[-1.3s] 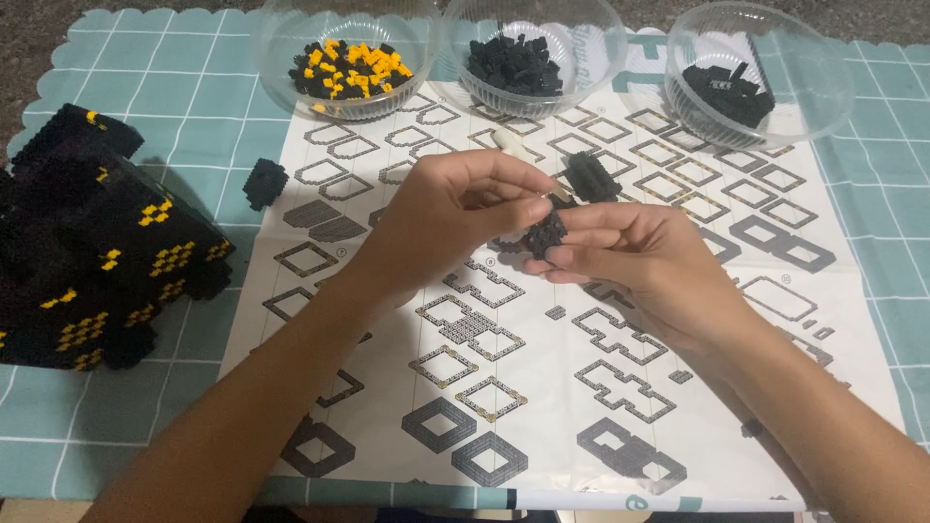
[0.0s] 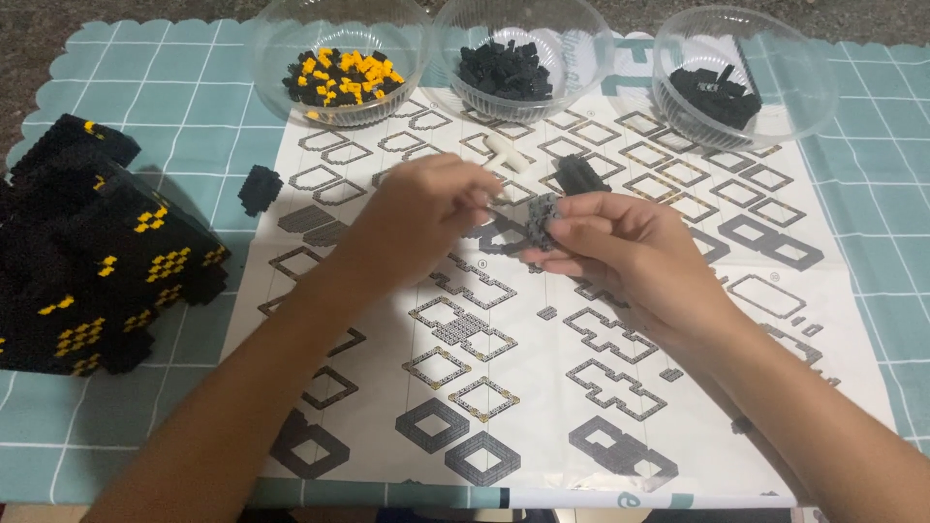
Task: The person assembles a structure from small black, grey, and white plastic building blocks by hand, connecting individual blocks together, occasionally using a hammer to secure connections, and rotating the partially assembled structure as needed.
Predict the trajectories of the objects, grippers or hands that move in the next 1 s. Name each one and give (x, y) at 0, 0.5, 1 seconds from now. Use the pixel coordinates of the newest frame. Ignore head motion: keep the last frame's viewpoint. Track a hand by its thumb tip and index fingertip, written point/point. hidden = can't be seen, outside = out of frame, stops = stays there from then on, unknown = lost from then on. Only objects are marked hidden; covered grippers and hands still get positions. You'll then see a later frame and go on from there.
small black block assembly: (541, 222) (534, 232) (531, 241)
thin grey pry tool: (507, 212) (533, 203) (527, 210)
left hand: (486, 202)/(500, 193) (516, 211)/(524, 192) (513, 219)/(521, 205)
right hand: (552, 237)/(540, 221) (544, 250)/(533, 238) (543, 248)/(530, 239)

